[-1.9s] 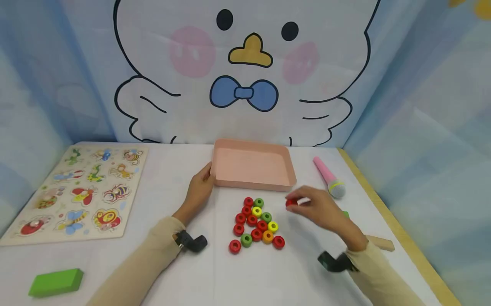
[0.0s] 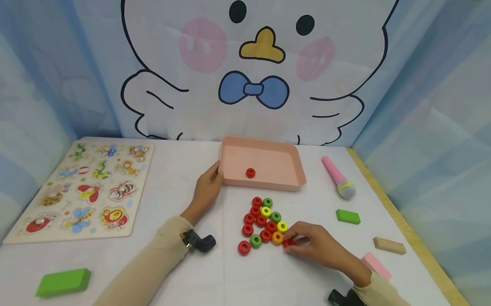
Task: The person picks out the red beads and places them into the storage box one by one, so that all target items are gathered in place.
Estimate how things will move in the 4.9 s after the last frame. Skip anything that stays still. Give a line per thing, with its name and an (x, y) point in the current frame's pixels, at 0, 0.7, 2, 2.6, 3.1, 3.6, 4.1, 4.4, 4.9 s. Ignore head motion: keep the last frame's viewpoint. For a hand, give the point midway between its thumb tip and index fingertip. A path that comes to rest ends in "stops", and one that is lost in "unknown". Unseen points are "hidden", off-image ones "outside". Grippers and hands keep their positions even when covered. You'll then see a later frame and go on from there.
red bead: (288, 244) (276, 162) stops
red bead: (272, 227) (272, 227) (270, 227) (270, 228) (273, 174) (262, 161) stops
right hand: (286, 243) (276, 162) (269, 230) (269, 230) (272, 175) (261, 161) (264, 163) (264, 180) (255, 205)

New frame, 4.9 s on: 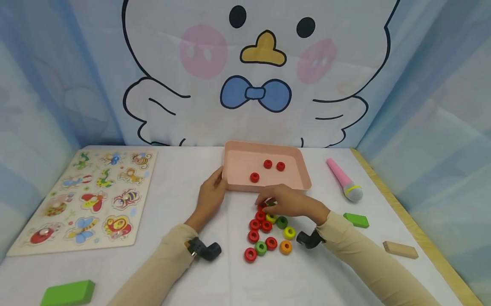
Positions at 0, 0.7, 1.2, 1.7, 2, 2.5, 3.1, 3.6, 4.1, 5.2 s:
red bead: (262, 206) (261, 206) (255, 189) (240, 160) stops
red bead: (260, 216) (260, 216) (260, 216) (260, 216) (260, 216) (260, 216) (259, 217) (260, 217) (259, 217) (291, 183)
right hand: (259, 210) (259, 211) (255, 189) (239, 159) (238, 157) (257, 197) (258, 220) (257, 220) (257, 220) (288, 181)

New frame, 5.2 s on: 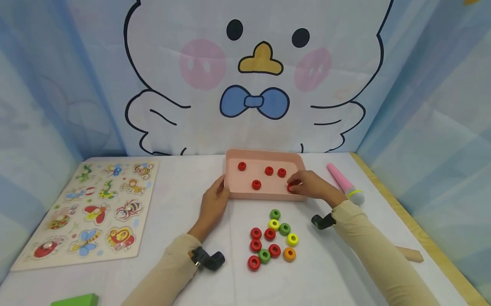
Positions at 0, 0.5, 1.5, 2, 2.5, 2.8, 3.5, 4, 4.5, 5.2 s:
red bead: (256, 234) (256, 234) (256, 233) (256, 227) (277, 186) stops
right hand: (289, 187) (290, 185) (255, 239) (256, 228) (275, 186) (276, 188) (273, 191) (267, 235) (266, 240) (265, 240)

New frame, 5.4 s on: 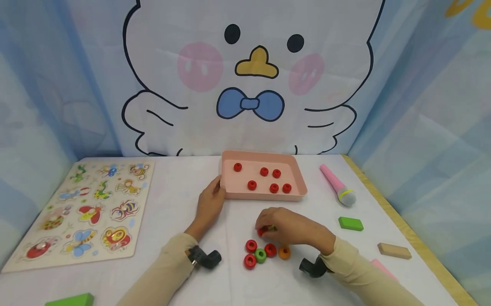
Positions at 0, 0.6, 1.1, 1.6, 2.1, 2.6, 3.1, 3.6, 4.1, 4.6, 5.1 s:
red bead: (262, 231) (263, 183) stops
red bead: (251, 247) (251, 247) (251, 247) (251, 247) (251, 247) (251, 247) (250, 248) (250, 229) (238, 183) stops
right hand: (260, 235) (262, 185) (258, 181) (260, 185) (250, 244) (250, 251) (250, 250) (249, 231) (238, 184) (236, 185) (246, 194)

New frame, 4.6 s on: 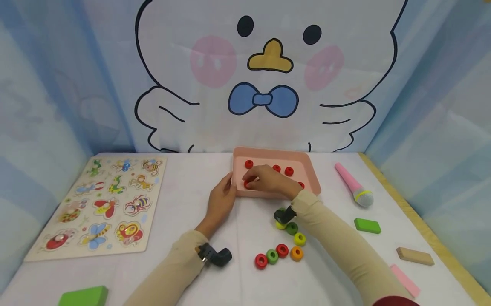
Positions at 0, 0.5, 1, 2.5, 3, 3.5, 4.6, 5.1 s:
red bead: (282, 251) (282, 251) (282, 249) (274, 206) (264, 170) stops
right hand: (247, 183) (258, 192) (281, 248) (274, 207) (264, 171) (259, 169) (255, 265) (258, 268)

